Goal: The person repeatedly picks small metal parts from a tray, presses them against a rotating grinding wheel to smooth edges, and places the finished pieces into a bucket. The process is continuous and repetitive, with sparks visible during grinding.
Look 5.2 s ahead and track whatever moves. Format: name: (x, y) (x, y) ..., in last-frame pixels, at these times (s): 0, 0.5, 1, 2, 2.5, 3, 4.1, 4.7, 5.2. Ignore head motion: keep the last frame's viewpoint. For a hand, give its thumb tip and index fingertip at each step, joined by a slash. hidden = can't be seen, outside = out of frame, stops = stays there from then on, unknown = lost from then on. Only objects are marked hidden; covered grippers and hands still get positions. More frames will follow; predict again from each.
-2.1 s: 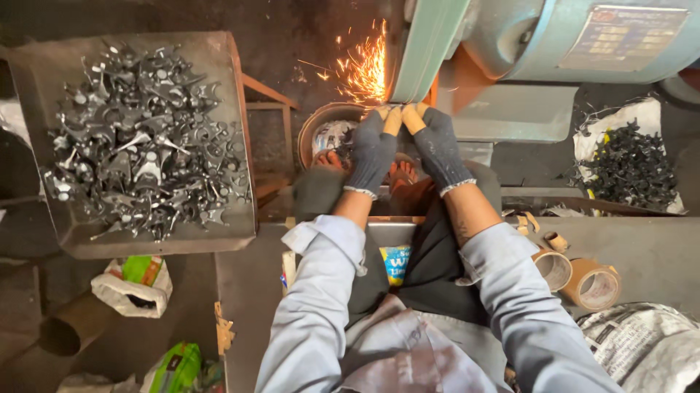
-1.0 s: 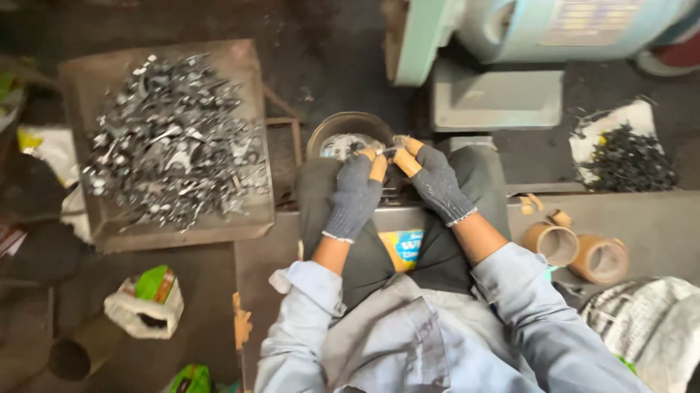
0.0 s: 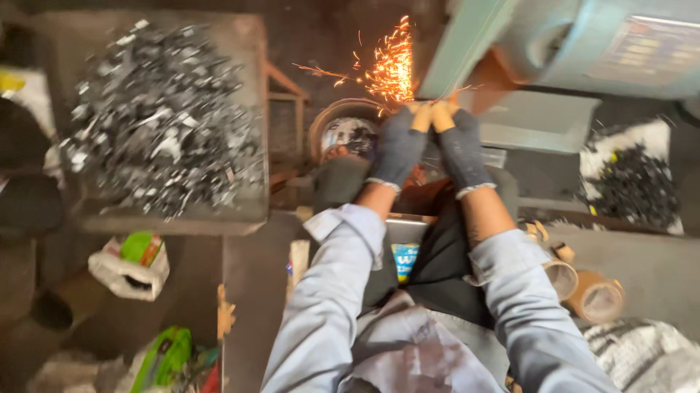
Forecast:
small forked metal part: hidden hidden (353, 150) (414, 102) hidden hidden hidden hidden hidden
left hand: (427, 110)/(427, 107) (244, 140)/(231, 126) (355, 157)/(335, 134) (409, 114)/(407, 110) (358, 132)/(349, 110) (253, 145)/(248, 141) (418, 109)/(417, 105) (269, 131)/(266, 128) (311, 170)/(294, 157)
right hand: (438, 108)/(424, 113) (398, 174)/(406, 148) (380, 174)/(385, 142) (424, 105)/(414, 116) (425, 133)/(435, 113) (365, 203)/(368, 171) (430, 105)/(420, 119) (410, 162)/(419, 139) (354, 202)/(367, 159)

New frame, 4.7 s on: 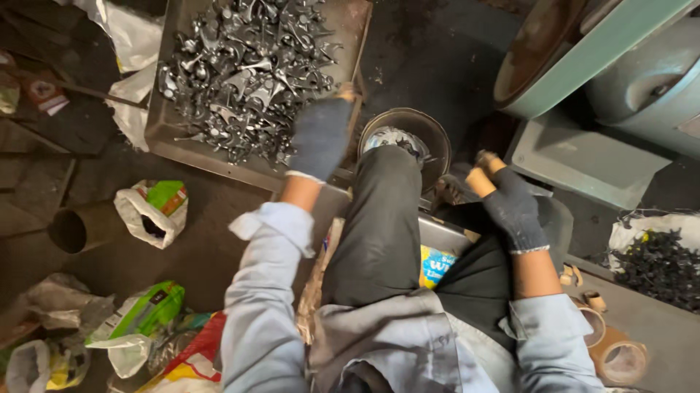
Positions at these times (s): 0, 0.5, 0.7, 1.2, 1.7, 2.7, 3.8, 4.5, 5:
small forked metal part: hidden (380, 133) (459, 170) (477, 186) (482, 118) hidden hidden hidden hidden
small forked metal part: hidden hidden hidden hidden hidden hidden (470, 178) (484, 122) (508, 125)
left hand: (350, 112)/(347, 110) (385, 155)/(373, 139) (454, 188)/(441, 162) (474, 194)/(471, 196) (483, 125)/(483, 127) (336, 109)/(334, 104) (469, 186)/(462, 183) (470, 132)/(471, 125) (508, 133)/(503, 130)
right hand: (471, 176)/(481, 159) (411, 197)/(434, 161) (439, 196)/(472, 167) (491, 204)/(500, 178) (497, 124)/(478, 129) (435, 192)/(443, 171) (495, 190)/(477, 179) (493, 125)/(479, 133) (519, 136)/(507, 131)

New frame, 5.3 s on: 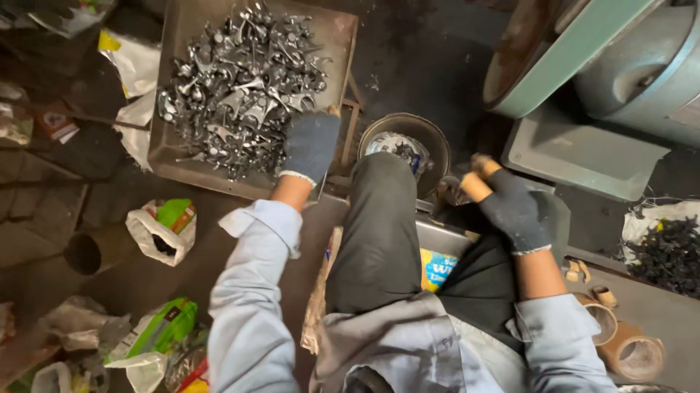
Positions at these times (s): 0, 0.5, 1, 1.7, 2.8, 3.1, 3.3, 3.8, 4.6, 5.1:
small forked metal part: hidden (397, 136) (465, 190) (477, 124) hidden hidden hidden hidden hidden hidden
small forked metal part: hidden hidden hidden hidden (344, 135) (463, 180) (472, 186) (458, 178) (483, 127) hidden
left hand: (335, 119)/(332, 115) (404, 152)/(402, 137) (464, 206)/(461, 190) (468, 133)/(465, 129) (354, 149)/(348, 138) (465, 200)/(460, 186) (461, 215)/(458, 185) (455, 185)/(449, 176) (478, 133)/(475, 131) (382, 135)/(375, 128)
right hand: (464, 178)/(475, 158) (424, 192)/(454, 149) (482, 204)/(461, 191) (487, 125)/(474, 134) (419, 203)/(424, 181) (485, 183)/(482, 163) (485, 188)/(473, 173) (468, 189)/(459, 176) (493, 130)/(478, 142) (485, 167)/(496, 150)

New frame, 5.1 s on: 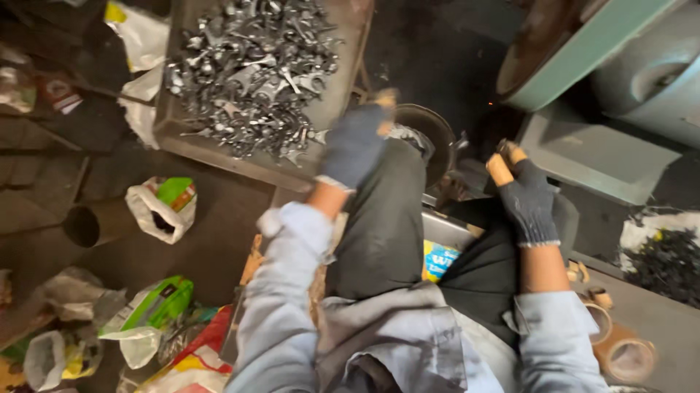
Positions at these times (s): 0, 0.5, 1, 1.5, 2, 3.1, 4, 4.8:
small forked metal part: (316, 136) (374, 104) (498, 132) (504, 120) hidden hidden hidden hidden
left hand: (391, 122)/(385, 115) (377, 132)/(371, 108) (485, 142)/(484, 149) (499, 128)/(498, 127) (328, 125)/(327, 120) (493, 125)/(496, 128) (336, 132)/(336, 127) (473, 170)/(472, 172)
right hand: (493, 162)/(505, 145) (427, 192)/(430, 179) (507, 141)/(489, 140) (514, 127)/(497, 132) (466, 175)/(476, 155) (506, 123)/(488, 129) (464, 173)/(473, 152) (491, 174)/(486, 161)

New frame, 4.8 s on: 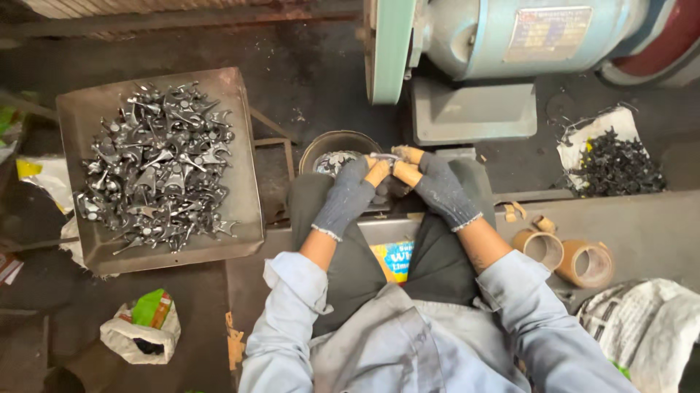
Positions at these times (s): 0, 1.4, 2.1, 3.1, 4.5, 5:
small forked metal part: (224, 229) hidden (392, 174) (391, 108) hidden hidden
small forked metal part: hidden hidden hidden hidden (386, 159) (383, 116)
left hand: (384, 168)/(387, 170) (243, 213)/(242, 208) (392, 200)/(378, 169) (399, 110)/(401, 107) (388, 168)/(392, 168) (382, 122)/(383, 121)
right hand: (397, 165)/(391, 156) (356, 212)/(359, 185) (400, 167)/(387, 161) (404, 115)/(399, 119) (401, 165)/(392, 157) (390, 119)/(383, 129)

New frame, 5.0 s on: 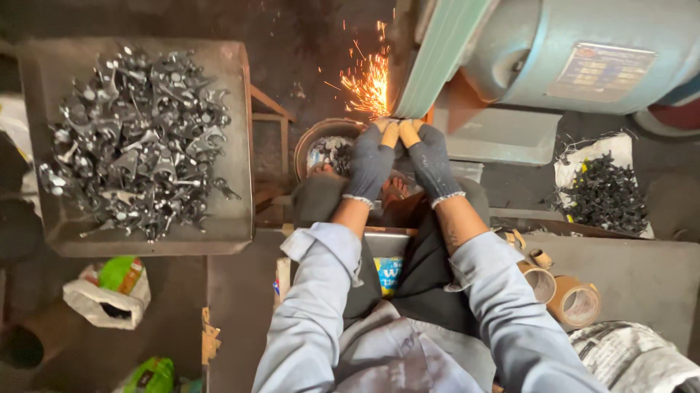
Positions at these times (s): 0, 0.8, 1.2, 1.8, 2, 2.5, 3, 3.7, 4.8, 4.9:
small forked metal part: (224, 188) (327, 183) (386, 181) (394, 120) (403, 122) hidden hidden hidden hidden hidden
small forked metal part: hidden hidden hidden hidden hidden hidden (172, 146) (399, 150) hidden hidden
left hand: (394, 126)/(394, 123) (242, 175)/(238, 180) (384, 181)/(382, 168) (390, 127)/(390, 124) (400, 130)/(399, 127) (288, 161)/(287, 155) (199, 168)/(190, 169) (396, 161)/(400, 163) (232, 146)/(219, 138) (203, 136)/(185, 125)
right hand: (404, 125)/(394, 134) (363, 212)/(368, 183) (389, 183)/(377, 173) (399, 122)/(390, 133) (411, 128)/(401, 140) (397, 166)/(405, 144) (355, 220)/(358, 190) (414, 162)/(401, 146) (386, 182)/(392, 158) (367, 199)/(373, 171)

